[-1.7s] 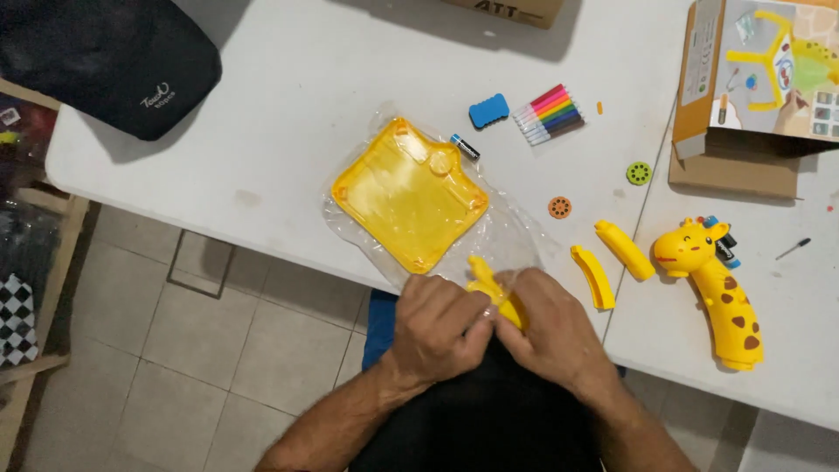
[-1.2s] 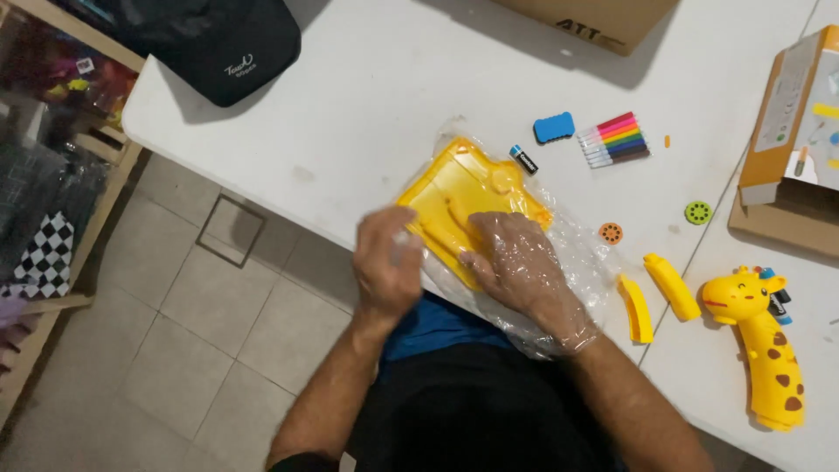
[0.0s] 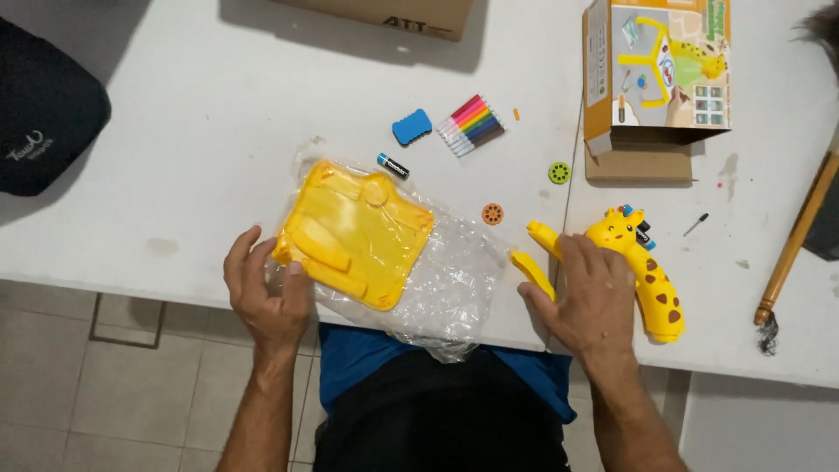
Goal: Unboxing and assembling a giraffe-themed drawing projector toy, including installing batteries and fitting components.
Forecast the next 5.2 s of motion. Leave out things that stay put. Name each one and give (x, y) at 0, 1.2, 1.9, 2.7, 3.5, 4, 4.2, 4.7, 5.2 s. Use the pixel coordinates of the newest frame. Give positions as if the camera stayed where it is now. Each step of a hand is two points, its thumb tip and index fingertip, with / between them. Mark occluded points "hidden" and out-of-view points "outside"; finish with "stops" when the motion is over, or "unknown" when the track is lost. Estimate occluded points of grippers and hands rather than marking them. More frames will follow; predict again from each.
clear plastic bag: (393, 256) (379, 260) (401, 243) (391, 251) (366, 249) (397, 229) (402, 239) (395, 238) (413, 224)
yellow drawing board: (354, 235) (309, 246) (362, 227) (350, 231) (350, 231) (367, 214) (368, 223) (366, 227) (381, 208)
curved yellow plastic leg: (532, 273) (342, 233) (338, 218) (338, 218) hidden hidden hidden hidden hidden
curved yellow plastic leg: (551, 243) (328, 219) (330, 193) stops
yellow giraffe projector: (648, 273) (648, 273) (648, 273) (535, 301) (321, 223) (361, 229) (357, 231) (359, 231) (377, 214)
left hand: (298, 263)/(279, 243) (354, 301)/(338, 275) (290, 243)/(289, 225) (488, 339)/(485, 300) (483, 340)/(486, 328) (359, 241)/(343, 200) (341, 244)/(315, 203) (312, 254)/(292, 211) (320, 249)/(298, 220)
right hand: (524, 281)/(557, 242) (378, 259)/(383, 212) (388, 267)/(389, 231) (548, 330)/(555, 286) (369, 258)/(363, 215) (390, 280)/(398, 235) (406, 270)/(416, 244) (405, 262)/(425, 225) (410, 251)/(447, 232)

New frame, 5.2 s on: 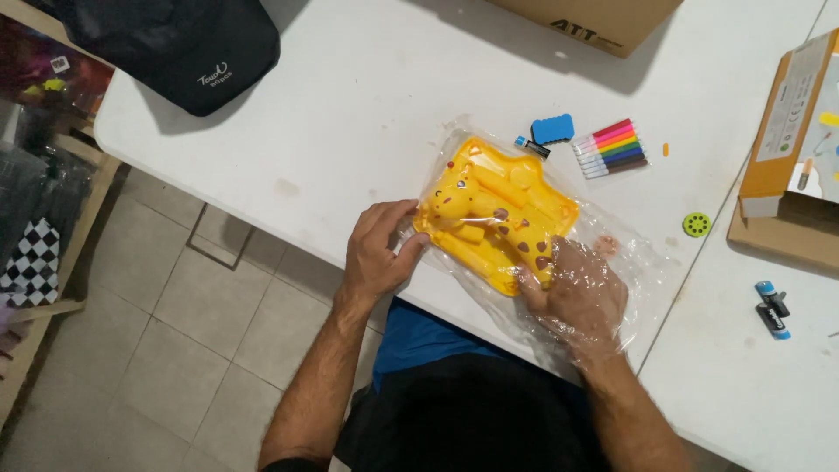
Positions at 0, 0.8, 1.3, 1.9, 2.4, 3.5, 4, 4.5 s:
clear plastic bag: (531, 243) (507, 227) (476, 211) (473, 219) (476, 231) (464, 224) (477, 219) (492, 223)
yellow drawing board: (498, 216) (474, 212) (442, 203) stops
yellow giraffe projector: (490, 220) (469, 225) (422, 197) stops
blue eraser: (552, 130) (552, 130) (536, 131) (510, 237) (484, 202) stops
pack of colored markers: (610, 149) (610, 149) (610, 149) (610, 149) (611, 157) (435, 169) (447, 166) (447, 166)
left hand: (431, 240)/(418, 206) (453, 222)/(468, 194) (545, 340)/(536, 288) (547, 318)/(546, 306) (516, 304)/(519, 291) (549, 311)/(548, 308) (511, 292)/(507, 289) (521, 299)/(520, 297)
right hand: (513, 266)/(553, 258) (568, 292)/(563, 259) (565, 141)/(540, 123) (503, 260)/(517, 230) (602, 174)/(643, 135) (468, 218)/(470, 177) (609, 262)/(618, 231) (608, 260)/(619, 241)

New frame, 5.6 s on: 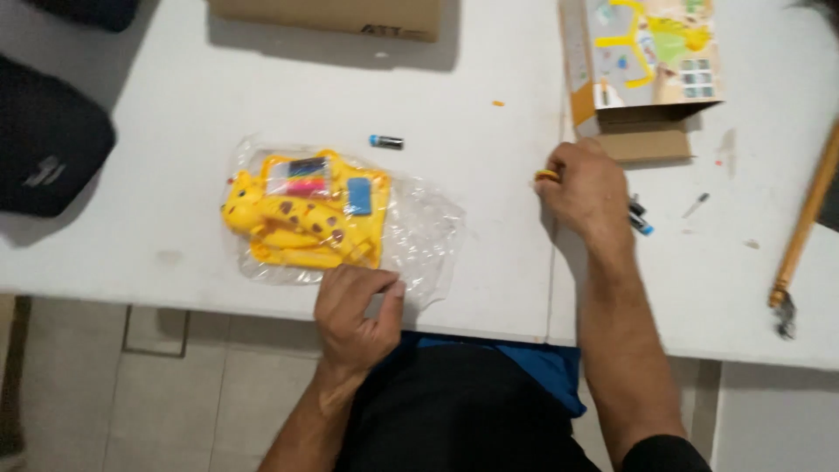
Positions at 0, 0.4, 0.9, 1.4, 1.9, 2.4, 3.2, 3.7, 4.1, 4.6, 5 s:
clear plastic bag: (347, 220) (314, 219) (314, 225) (347, 231) (358, 246) (351, 232) (424, 298) (673, 340) (753, 376) (797, 316) (695, 273)
yellow drawing board: (319, 212) (319, 212) (319, 212) (319, 212) (368, 248) (357, 228) (426, 307) (682, 348) (767, 381) (803, 342) (704, 286)
pair of yellow plastic legs: (291, 249) (291, 249) (291, 249) (291, 249) (327, 250) (322, 228) hidden hidden hidden hidden hidden
yellow giraffe projector: (287, 214) (287, 214) (287, 214) (287, 214) (348, 228) (344, 212) (415, 261) (645, 286) (736, 300) outside (600, 240)
blue eraser: (359, 197) (359, 197) (359, 197) (359, 197) (410, 259) (400, 257) hidden hidden hidden hidden hidden
pack of colored markers: (298, 177) (298, 177) (298, 177) (298, 177) (378, 208) (379, 199) (452, 255) hidden hidden hidden hidden
green slide disc: (547, 177) (380, 243) (309, 174) (309, 174) (408, 232) (433, 245) (497, 276) hidden hidden hidden hidden
orange giraffe toy box: (642, 59) (642, 59) (642, 59) (642, 59) (642, 59) (642, 59) (642, 59) (633, 50) (608, 43) (533, 207) (459, 231)
left hand: (402, 281)/(397, 279) (415, 288)/(413, 288) (362, 297)/(368, 263) (389, 298)/(393, 296) (349, 282)/(346, 273) (384, 300)/(373, 275) (469, 354)/(469, 317) (615, 144)/(626, 112) (581, 98)/(601, 52) (501, 144)/(507, 144) (444, 261)/(461, 232)
right hand: (537, 184)/(549, 170) (393, 247)/(390, 235) (453, 233)/(458, 216) (456, 262)/(436, 233) (411, 299)/(420, 291) (395, 268)/(406, 226) (460, 338)/(464, 311) (678, 378)/(753, 364) (762, 410)/outside outside outside/(776, 185)

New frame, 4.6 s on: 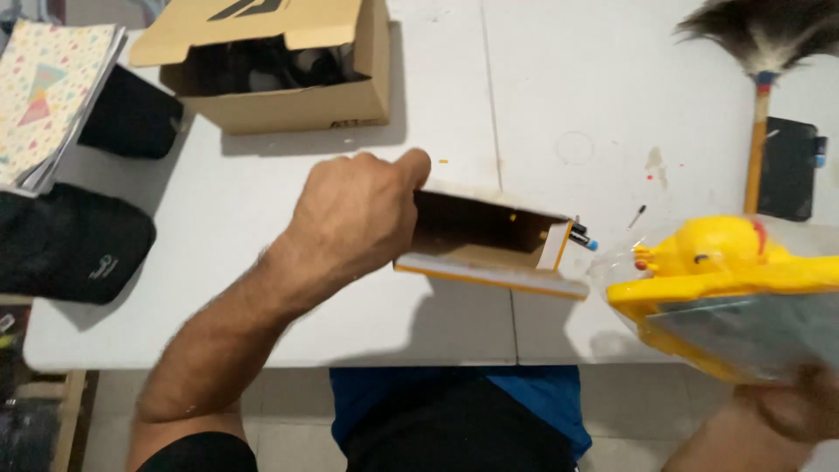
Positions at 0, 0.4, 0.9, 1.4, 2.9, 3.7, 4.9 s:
clear plastic bag: (734, 299) (602, 269) (512, 294) (411, 281) (397, 281) (389, 290) (367, 252)
yellow drawing board: (734, 321) (556, 294) (308, 371) (287, 318) (347, 278) (333, 298) (321, 267)
yellow giraffe projector: (734, 246) (480, 259) (319, 308) hidden hidden hidden (285, 253)
orange giraffe toy box: (485, 239) (438, 263) (467, 271) (501, 278) (434, 314) (445, 317) (430, 269)
left hand: (395, 188)/(406, 188) (368, 281)/(381, 258) (336, 274)/(366, 258) (343, 271)/(360, 263) (357, 316)/(379, 278) (375, 341)/(381, 296) (348, 286)/(328, 243)
right hand: (805, 346)/(779, 272) (682, 194)/(641, 184) (586, 345)/(554, 256) (454, 299)/(407, 246) (447, 266)/(461, 256) (407, 312)/(403, 297) (402, 275)/(442, 269)

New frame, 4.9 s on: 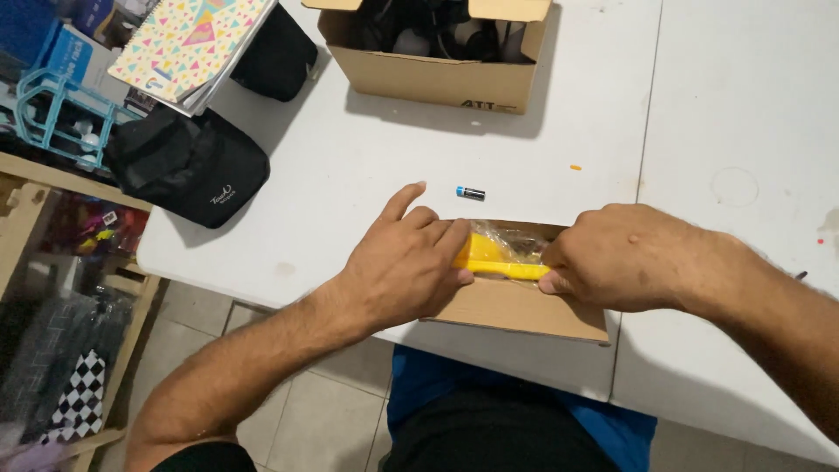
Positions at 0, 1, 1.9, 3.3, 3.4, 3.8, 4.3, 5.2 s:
clear plastic bag: (505, 252) (487, 252) (512, 259) hidden hidden hidden hidden hidden
yellow drawing board: (505, 269) (488, 269) (510, 280) hidden hidden hidden hidden hidden
orange giraffe toy box: (514, 273) (506, 266) (522, 275) (523, 262) (524, 260) (518, 246) (520, 240) (570, 239)
left hand: (474, 281)/(463, 232) (467, 263)/(426, 258) (439, 262)/(469, 245) (479, 243)/(471, 227) (481, 239)/(473, 218) (484, 270)/(470, 197) (486, 264)/(469, 214) (506, 292)/(470, 238)
right hand: (541, 287)/(585, 292) (537, 275)/(567, 286) (581, 253)/(579, 244) (555, 264)/(571, 236) (552, 267)/(570, 224) (539, 285)/(565, 200) (545, 277)/(566, 218) (603, 288)/(674, 229)

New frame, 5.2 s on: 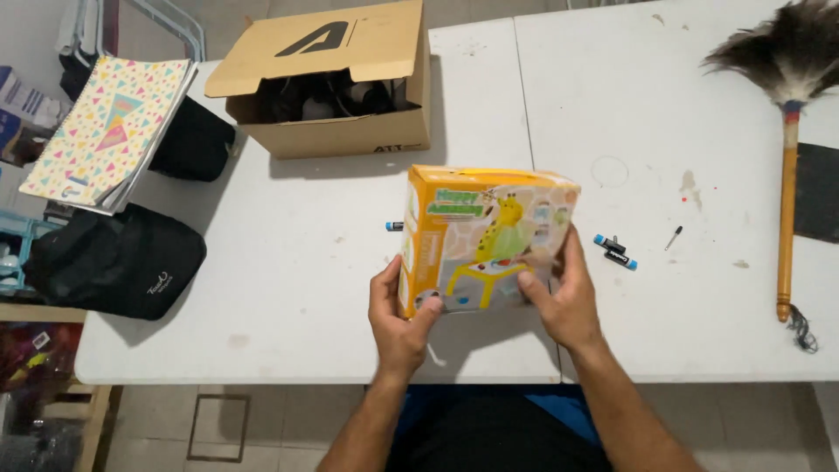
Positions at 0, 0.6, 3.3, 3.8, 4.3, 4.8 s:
orange giraffe toy box: (485, 243) (584, 252) (482, 93) stops
orange giraffe toy box: hidden hidden outside (490, 272) (461, 274) (446, 277)
left hand: (438, 302)/(397, 262) (511, 317)/(460, 244) unknown
right hand: (510, 276)/(556, 213) (633, 307)/(617, 268) (795, 272)/(838, 245) (562, 310)/(583, 238) (507, 307)/(520, 239) (512, 281)/(513, 234)

